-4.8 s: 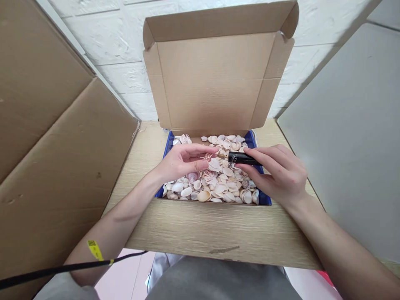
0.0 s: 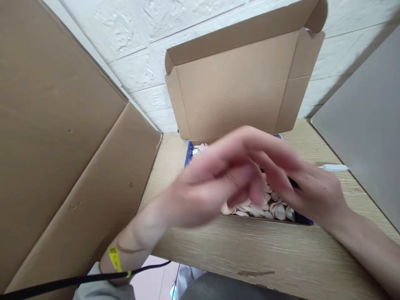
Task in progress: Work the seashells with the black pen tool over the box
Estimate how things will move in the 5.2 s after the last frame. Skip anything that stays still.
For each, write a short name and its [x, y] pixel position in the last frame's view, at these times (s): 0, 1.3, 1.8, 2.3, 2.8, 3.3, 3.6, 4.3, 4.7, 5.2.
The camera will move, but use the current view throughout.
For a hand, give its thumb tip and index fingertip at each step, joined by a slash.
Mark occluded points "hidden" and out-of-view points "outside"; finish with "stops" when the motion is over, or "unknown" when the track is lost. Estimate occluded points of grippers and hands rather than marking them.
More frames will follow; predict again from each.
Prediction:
black pen tool: [292, 182] [268, 168] [269, 166] [273, 163] [274, 163] [274, 163] [273, 164] [268, 171] stops
small white seashell: hidden hidden hidden hidden hidden hidden [232, 158] [232, 163] [222, 155] [223, 157]
left hand: [248, 157]/[266, 150] [226, 153]/[232, 150] [229, 154]/[232, 150] [220, 155]/[228, 154] [229, 174]/[238, 173] [243, 180]/[247, 179] [230, 157]/[233, 159] [233, 160]/[237, 158] [233, 156]/[226, 156] [230, 154]/[230, 156]
right hand: [261, 172]/[262, 161] [262, 171]/[257, 159] [263, 169]/[258, 157] [266, 165]/[262, 154] [264, 165]/[265, 154] [264, 165]/[264, 154] [263, 167]/[264, 155] [260, 174]/[256, 163] stops

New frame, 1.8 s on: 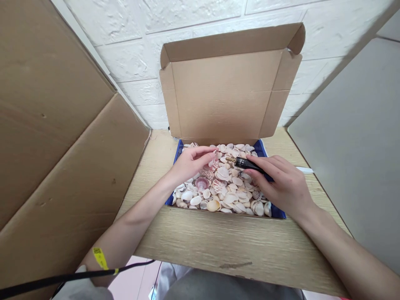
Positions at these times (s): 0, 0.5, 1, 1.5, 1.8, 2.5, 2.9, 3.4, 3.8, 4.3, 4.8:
small white seashell: hidden hidden hidden hidden [220, 158] [219, 163] [211, 155] [212, 156] [216, 165] [220, 164] [219, 158]
left hand: [218, 154]/[220, 151] [209, 155]/[216, 154] [216, 173]/[224, 173] [229, 179]/[233, 178] [218, 157]/[221, 159] [221, 159]/[225, 158] [222, 156]/[215, 155] [218, 154]/[218, 156] [220, 158]/[224, 160] [224, 160]/[227, 161] [221, 161]/[226, 153]
right hand: [247, 169]/[244, 158] [249, 166]/[247, 156] [248, 165]/[249, 155] [248, 166]/[249, 155] [247, 167]/[248, 157] [244, 174]/[241, 164] [244, 173]/[242, 163] [245, 173]/[242, 163] [243, 176]/[239, 166] [245, 174]/[242, 165] [249, 167]/[249, 157]

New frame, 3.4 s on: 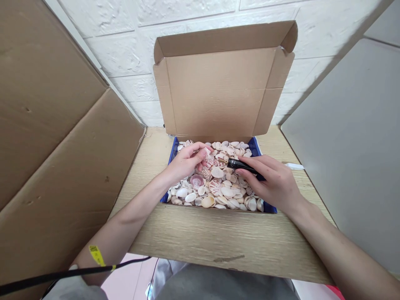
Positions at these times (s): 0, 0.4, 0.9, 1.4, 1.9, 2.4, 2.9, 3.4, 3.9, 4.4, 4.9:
black pen tool: [245, 167] [243, 170] [245, 168] [248, 162] [250, 159] [249, 159] [249, 159] [249, 163] [249, 163] [250, 160] [249, 164]
small white seashell: [207, 153] [211, 162] [215, 161] [214, 155] [212, 155] [212, 156] [212, 156] [213, 158] [212, 158] [213, 163] [213, 159]
left hand: [213, 151]/[213, 154] [215, 155]/[219, 157] [218, 157]/[222, 159] [216, 158]/[221, 150] [216, 161]/[222, 150] [217, 162]/[221, 153] [217, 163]/[221, 152] [218, 166]/[222, 155] [218, 166]/[222, 155] [217, 170]/[224, 159] [218, 166]/[221, 156]
right hand: [239, 170]/[236, 160] [237, 173]/[233, 163] [239, 170]/[236, 161] [243, 164]/[242, 154] [246, 162]/[245, 153] [245, 162]/[245, 151] [244, 163]/[244, 152] [244, 164]/[242, 155] [243, 165]/[242, 155] [248, 162]/[244, 154] [242, 166]/[242, 157]

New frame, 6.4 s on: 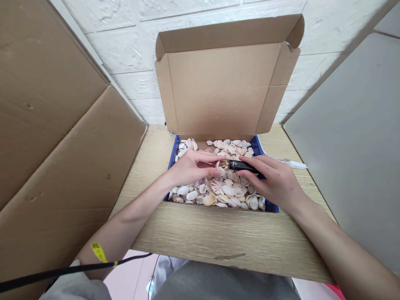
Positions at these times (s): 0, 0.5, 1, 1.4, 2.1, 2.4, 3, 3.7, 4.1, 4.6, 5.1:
black pen tool: [246, 167] [245, 167] [245, 166] [245, 166] [244, 166] [248, 163] [251, 158] [251, 158] [251, 162] [251, 159] [252, 158]
small white seashell: [217, 164] [218, 162] [217, 159] [217, 161] [216, 158] [214, 152] [216, 151] [219, 153] stops
left hand: [223, 174]/[228, 160] [224, 172]/[228, 157] [225, 169]/[226, 154] [225, 170]/[226, 157] [224, 166]/[225, 154] [222, 160]/[222, 149] [219, 154]/[221, 144] [221, 157]/[223, 150] [222, 157]/[224, 151] [221, 157]/[223, 152] [222, 159]/[222, 168]
right hand: [239, 171]/[240, 160] [238, 171]/[236, 159] [240, 171]/[236, 159] [239, 171]/[236, 159] [239, 171]/[236, 160] [242, 167]/[240, 155] [245, 162]/[243, 150] [246, 162]/[245, 150] [246, 163]/[244, 154] [248, 162]/[246, 151] [252, 161]/[248, 151]

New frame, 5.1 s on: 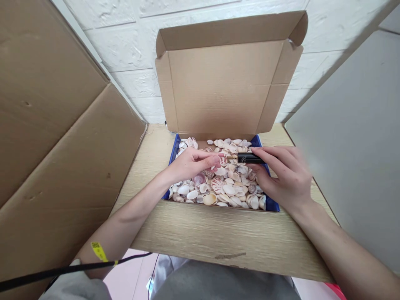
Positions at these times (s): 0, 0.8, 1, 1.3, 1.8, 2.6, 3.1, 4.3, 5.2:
black pen tool: [253, 157] [252, 159] [252, 159] [251, 159] [249, 163] [248, 163] [246, 169] [248, 164] [252, 157]
small white seashell: [221, 155] [220, 156] [220, 158] [219, 157] [220, 157] [219, 159] [221, 162] [215, 152] [213, 161]
left hand: [223, 158]/[222, 167] [222, 157]/[223, 162] [223, 159]/[221, 168] [223, 157]/[221, 168] [224, 161]/[225, 154] [224, 164]/[221, 161] [225, 167]/[224, 163] [220, 148]/[216, 149] [223, 152]/[221, 159]
right hand: [254, 160]/[249, 150] [248, 163]/[247, 152] [250, 161]/[247, 154] [247, 163]/[245, 152] [242, 167]/[244, 156] [242, 167]/[245, 157] [239, 172]/[240, 162] [240, 168]/[240, 159] [250, 160]/[248, 149]

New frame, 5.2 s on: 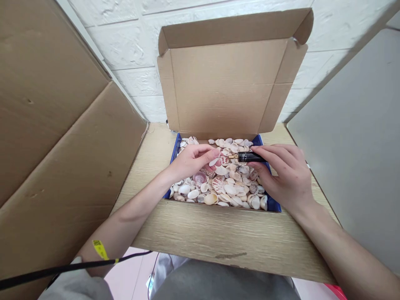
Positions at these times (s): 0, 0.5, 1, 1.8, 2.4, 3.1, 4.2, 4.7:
small white seashell: [214, 161] [220, 153] [221, 156] [216, 155] [217, 159] stops
left hand: [225, 152]/[222, 158] [223, 155]/[226, 149] [225, 158]/[227, 153] [225, 162]/[224, 148] [223, 168]/[227, 153] stops

